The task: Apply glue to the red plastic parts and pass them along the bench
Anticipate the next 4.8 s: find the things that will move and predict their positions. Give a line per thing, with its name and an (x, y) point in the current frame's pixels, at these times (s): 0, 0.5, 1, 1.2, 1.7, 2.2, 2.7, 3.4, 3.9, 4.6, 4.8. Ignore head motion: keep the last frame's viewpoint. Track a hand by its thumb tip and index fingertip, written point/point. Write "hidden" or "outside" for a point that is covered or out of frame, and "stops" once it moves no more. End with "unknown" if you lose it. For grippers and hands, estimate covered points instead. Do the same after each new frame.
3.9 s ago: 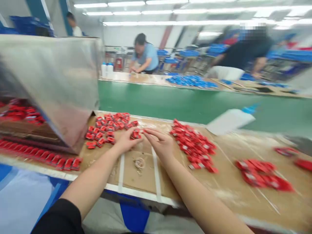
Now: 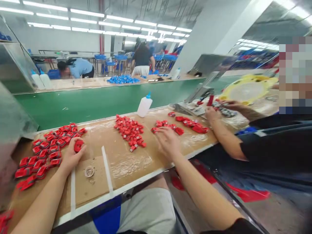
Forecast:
red toy car body: (78, 146) (68, 149) (70, 153) (73, 149) (86, 146) (92, 148) (91, 146) (86, 145) (83, 148) (75, 149) (73, 150)
thin glue stick: hidden (87, 171) (87, 172) (87, 172) (92, 167) (96, 144) (95, 145) hidden hidden (91, 171) (91, 171)
small red plastic piece: hidden hidden hidden hidden hidden hidden hidden hidden (108, 130) (92, 140) (86, 144)
left hand: (86, 146)/(83, 140) (84, 149)/(81, 142) (85, 150)/(83, 144) (87, 146)/(84, 144) (90, 149)/(86, 143) (94, 155)/(92, 140) (94, 153)/(89, 141) (90, 149)/(86, 139) (91, 151)/(88, 142) (88, 151)/(86, 143) (86, 152)/(84, 143)
right hand: (159, 131)/(158, 131) (86, 168)/(99, 168) unknown

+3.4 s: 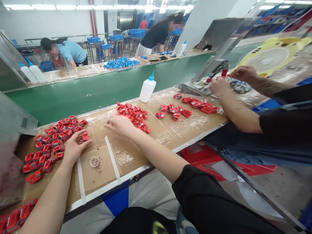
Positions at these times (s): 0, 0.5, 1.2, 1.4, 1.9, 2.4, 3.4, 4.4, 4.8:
red toy car body: (85, 137) (87, 138) (87, 137) (87, 137) (87, 136) (89, 141) (84, 137) (151, 142) (180, 124)
small red plastic piece: hidden (108, 119) (93, 131) (87, 135) (91, 129) (86, 140) hidden hidden hidden
left hand: (91, 140)/(86, 130) (93, 142)/(89, 133) (90, 143)/(87, 134) (88, 144)/(85, 135) (91, 141)/(88, 132) (94, 145)/(90, 133) (90, 139)/(88, 132) (92, 142)/(90, 134) (88, 132)/(87, 127)
right hand: (104, 126)/(109, 127) (109, 121)/(110, 119) unknown

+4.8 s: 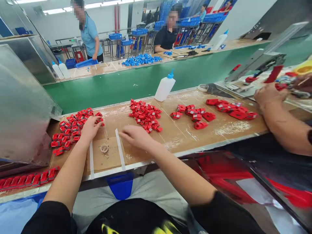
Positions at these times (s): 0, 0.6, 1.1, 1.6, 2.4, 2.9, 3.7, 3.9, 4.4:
red toy car body: (99, 121) (100, 134) (103, 135) (102, 134) (103, 131) (103, 134) (103, 131) (103, 132) (101, 146)
thin glue stick: (106, 146) (106, 135) (106, 131) (107, 137) (106, 146) stops
small red plastic piece: hidden hidden hidden hidden (118, 130) (103, 131) hidden hidden hidden
left hand: (102, 123)/(102, 119) (105, 137)/(102, 129) (105, 138)/(105, 131) (106, 137)/(104, 129) (108, 135)/(105, 126) (108, 137)/(106, 127) (107, 135)/(106, 127) (107, 134)/(105, 126) (102, 151)/(100, 135)
right hand: (122, 134)/(129, 137) (107, 138)/(115, 139) (107, 128)/(115, 132) (108, 133)/(116, 137) (118, 133)/(117, 130) (105, 134)/(102, 132) (105, 135)/(99, 124) (103, 138)/(98, 124) (103, 153)/(92, 137)

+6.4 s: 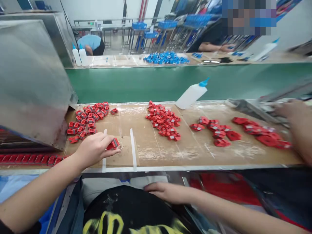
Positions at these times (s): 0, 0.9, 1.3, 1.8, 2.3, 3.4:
red toy car body: (113, 144) (206, 138) (207, 134) stops
red toy car body: (114, 111) (117, 107) (112, 120) (114, 129) (115, 129) (113, 127)
thin glue stick: (122, 142) (122, 142) (122, 142) (123, 140) (121, 125) (120, 141)
left hand: (118, 150)/(115, 141) (120, 109)/(121, 106) (121, 122)/(115, 114) (121, 132)/(116, 124) (120, 133)/(117, 124) (121, 130)/(116, 121)
right hand: (147, 193)/(143, 193) (206, 138)/(207, 131) (191, 139)/(187, 137) (122, 142)/(128, 145) (125, 124)/(131, 130) (121, 140)/(126, 142)

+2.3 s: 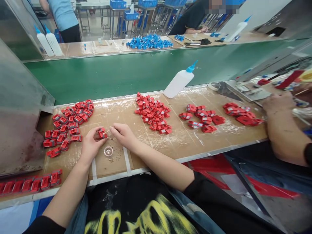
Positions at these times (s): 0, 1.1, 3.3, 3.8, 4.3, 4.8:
red toy car body: (102, 134) (101, 132) (110, 135) (111, 151) (103, 164) (103, 170)
thin glue stick: (107, 131) (107, 148) (117, 151) hidden hidden hidden
small red plastic piece: hidden hidden (128, 126) (113, 143) hidden hidden
left hand: (108, 138)/(103, 128) (108, 135)/(101, 125) (113, 139)/(105, 124) (114, 154)/(113, 137) (116, 160)/(111, 156) (118, 165)/(113, 159)
right hand: (110, 128)/(118, 134) (109, 147)/(116, 148) (122, 132)/(124, 131) (111, 151)/(100, 132) (110, 157)/(93, 146) (110, 170)/(92, 150)

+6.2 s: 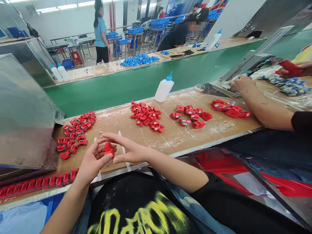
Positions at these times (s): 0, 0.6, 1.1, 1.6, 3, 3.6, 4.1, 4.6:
red toy car body: (109, 151) (118, 151) (102, 157) (87, 174) (191, 133) (197, 134) hidden hidden
row of red toy car bodies: (62, 179) (62, 179) (62, 179) (62, 179) (63, 181) (82, 162) (104, 121) (97, 128)
left hand: (112, 154)/(110, 141) (120, 160)/(118, 145) (120, 161)/(120, 146) (106, 172)/(114, 153) (66, 186)/(65, 172) (82, 163)/(78, 161) (104, 126)/(99, 121) unknown
right hand: (112, 165)/(100, 137) (128, 170)/(108, 147) (118, 161)/(110, 150) unknown

